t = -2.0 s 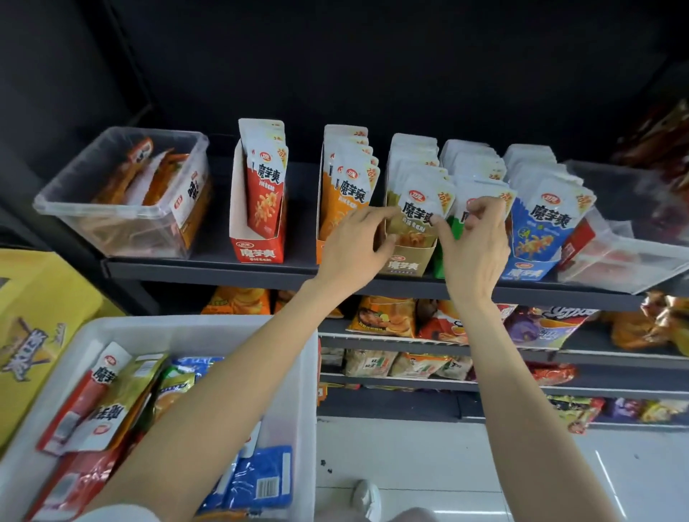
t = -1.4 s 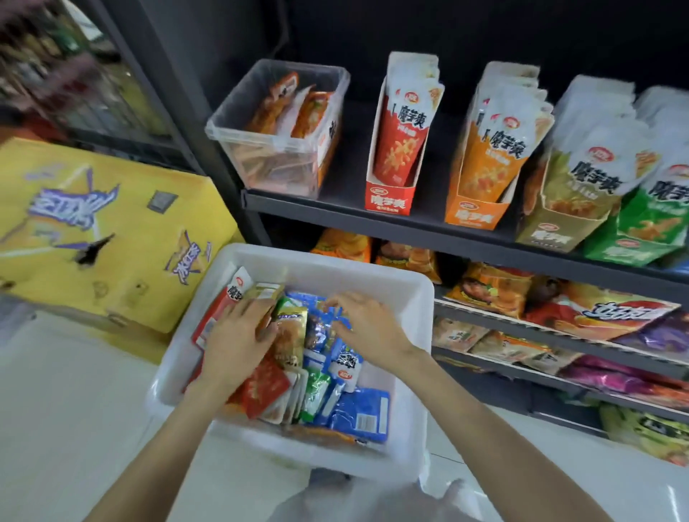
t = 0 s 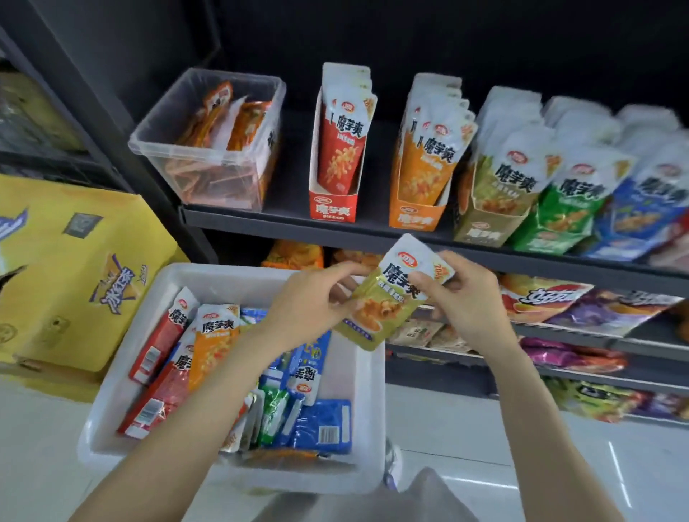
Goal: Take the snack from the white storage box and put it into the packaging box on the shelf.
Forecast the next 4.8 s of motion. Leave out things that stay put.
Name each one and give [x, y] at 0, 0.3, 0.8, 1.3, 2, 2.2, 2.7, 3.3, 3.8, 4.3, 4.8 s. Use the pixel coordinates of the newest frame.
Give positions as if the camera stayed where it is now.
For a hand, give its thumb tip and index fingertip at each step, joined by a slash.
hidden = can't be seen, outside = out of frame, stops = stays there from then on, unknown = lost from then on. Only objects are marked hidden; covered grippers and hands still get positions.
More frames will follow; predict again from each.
gold snack packet: [393, 293] [545, 200] [523, 176] [512, 178] stops
orange snack packet: [212, 342] [212, 342] [212, 342] [212, 342] [218, 339] [224, 342] [249, 331] [443, 206] [429, 163] [430, 171] [430, 171]
left hand: [367, 301]/[373, 274] [504, 196]/[505, 189] [488, 184]/[487, 172] [481, 193]/[482, 171] [237, 355]/[207, 324] [244, 356]/[213, 323] [236, 336]/[234, 307] [338, 253]/[344, 230] [396, 224]/[404, 202] [371, 239]/[376, 208] [336, 255]/[338, 236]
right hand: [411, 268]/[418, 266] [589, 207]/[594, 195] [556, 156]/[569, 142] [563, 167]/[598, 142] [255, 346]/[245, 325] [246, 345]/[244, 339] [266, 318]/[286, 277] [478, 203]/[480, 205] [450, 139]/[458, 106] [422, 230]/[430, 197] [369, 271]/[362, 251]

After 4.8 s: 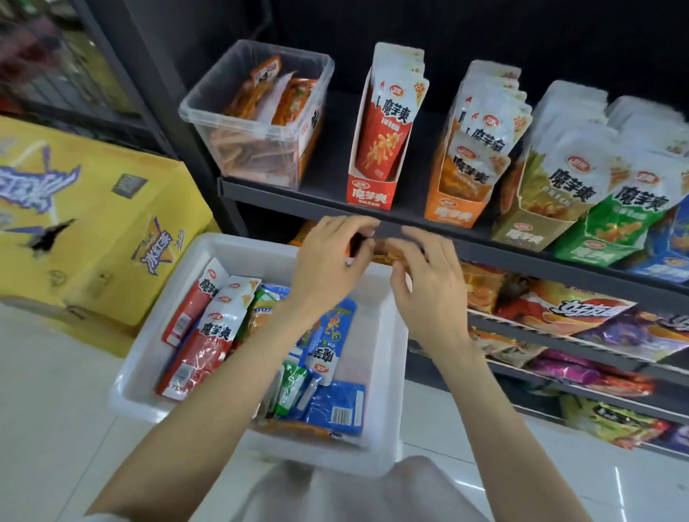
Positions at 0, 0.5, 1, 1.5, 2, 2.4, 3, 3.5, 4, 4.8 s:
gold snack packet with yellow corner: hidden [268, 331] [319, 271] [422, 277] [653, 191] [566, 176] [557, 186] stops
red snack packet: [237, 384] [237, 384] [237, 384] [237, 384] [237, 384] [237, 384] [237, 384] [237, 384] [245, 384] [297, 280]
left hand: [371, 241]/[374, 222] [247, 346]/[239, 309] [265, 295]/[261, 300] [411, 266]/[416, 256] [521, 219]/[525, 198] [526, 203]/[527, 181] [500, 207]/[502, 193] [264, 357]/[263, 333] [246, 376]/[262, 349] [273, 260]/[267, 263]
right hand: [401, 260]/[396, 240] [265, 317]/[284, 299] [351, 273]/[364, 267] [444, 292]/[496, 247] [672, 195]/outside [592, 179]/[615, 146] [605, 205]/[605, 185] [293, 352]/[290, 338] [259, 371]/[262, 358] [330, 295]/[345, 273]

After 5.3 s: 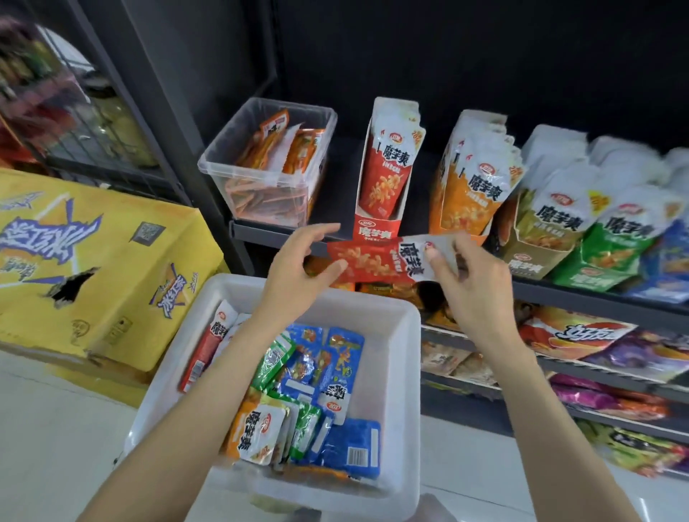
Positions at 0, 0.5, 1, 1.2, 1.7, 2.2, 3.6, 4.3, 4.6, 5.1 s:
red snack packet: [390, 259] [392, 173] stops
orange snack packet: [256, 428] [256, 428] [256, 428] [256, 428] [251, 421] [281, 386] [477, 191] stops
gold snack packet: hidden hidden hidden hidden [267, 443] [267, 443] [267, 443] [271, 389] [278, 386] [332, 309]
left hand: [344, 261]/[337, 225] [373, 217]/[364, 216] [365, 225]/[360, 214] [317, 293]/[319, 283] [263, 435]/[272, 396] [288, 357]/[276, 356] [444, 240]/[450, 230] [278, 403]/[278, 363] [272, 380]/[270, 351] [315, 320]/[310, 310]
right hand: [429, 246]/[439, 255] [406, 124]/[418, 110] [419, 179]/[424, 163] [358, 304]/[355, 291] [264, 418]/[284, 405] [301, 342]/[305, 340] [514, 192]/[529, 156] [307, 377]/[308, 370] [284, 372]/[289, 360] [357, 351]/[366, 343]

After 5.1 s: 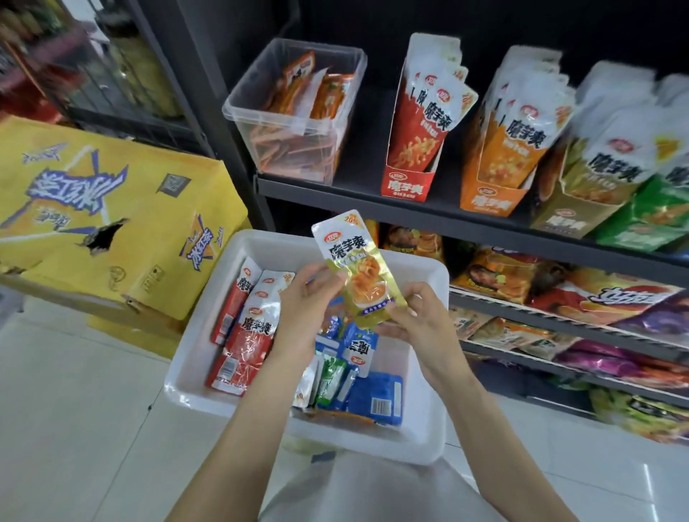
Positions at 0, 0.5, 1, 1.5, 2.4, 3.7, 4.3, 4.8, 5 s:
gold snack packet: [357, 267] [467, 280] [621, 171] [593, 170] [604, 167] [604, 167] hidden hidden hidden
gold snack packet: [305, 384] hidden hidden hidden [291, 385] [536, 209] [638, 161] [608, 162] [611, 172]
left hand: [344, 273]/[338, 264] [458, 279]/[476, 264] [567, 216]/[576, 190] [556, 215]/[573, 191] [303, 381]/[309, 348] [516, 211]/[502, 193] [613, 149]/[601, 157] [584, 158]/[567, 160] [589, 169]/[575, 160]
right hand: [386, 305]/[396, 298] [494, 274]/[505, 237] outside [657, 174]/outside [312, 365]/[316, 357] [541, 216]/[544, 218] [655, 170]/[649, 176] [638, 175]/[640, 189] [634, 189]/[635, 203]

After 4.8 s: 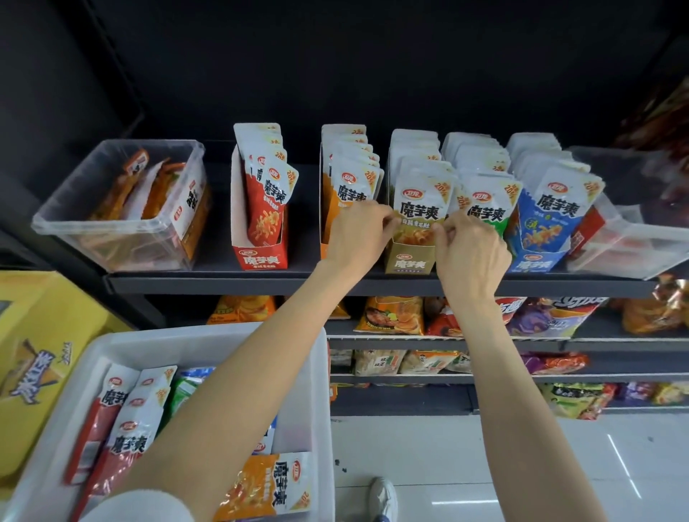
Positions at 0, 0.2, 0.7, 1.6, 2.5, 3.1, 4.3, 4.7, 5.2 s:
orange snack packet: [264, 485] [264, 485] [264, 485] [252, 356] [362, 215] [347, 201] stops
gold snack packet: hidden hidden [178, 482] [178, 482] [178, 482] [178, 482] [202, 422] [245, 380] [453, 253]
left hand: [398, 211]/[391, 213] [404, 219]/[396, 212] [214, 356]/[224, 343] [183, 392]/[173, 375] [320, 210]/[321, 199] [328, 216]/[324, 180] [208, 421]/[205, 412] [240, 386]/[239, 372] [370, 273]/[369, 247]
right hand: [442, 219]/[450, 228] [443, 231]/[450, 240] [299, 367]/[294, 353] [269, 345]/[274, 337] [362, 211]/[374, 208] [363, 201]/[374, 157] [222, 369]/[230, 365] [269, 345]/[269, 339] [466, 253]/[482, 240]

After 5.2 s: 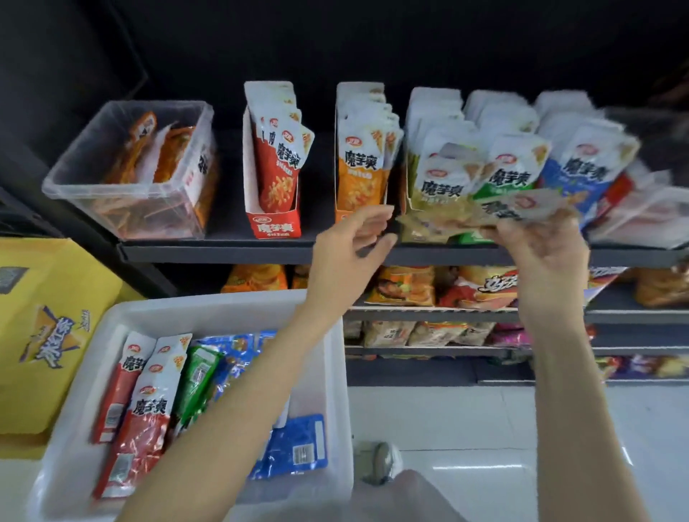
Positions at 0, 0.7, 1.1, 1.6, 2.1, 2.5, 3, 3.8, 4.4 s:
gold snack packet: [479, 215] [462, 167] [439, 191] stops
red snack packet: [153, 396] [153, 396] [153, 396] [153, 396] [168, 376] [165, 390] [220, 341] [271, 166] [282, 171]
left hand: [391, 238]/[389, 211] [414, 201]/[411, 199] [413, 206]/[408, 186] [186, 377]/[177, 354] [194, 395]/[198, 359] [152, 344]/[168, 355] [211, 321]/[212, 307] [257, 229]/[253, 204] [195, 379]/[180, 350]
right hand: [494, 215]/[512, 201] [480, 159]/[497, 134] [450, 201]/[471, 179] [265, 353]/[255, 336] [224, 385]/[207, 351] [244, 353]/[239, 348] [236, 326]/[240, 314] [291, 153]/[292, 125] [224, 367]/[224, 350]

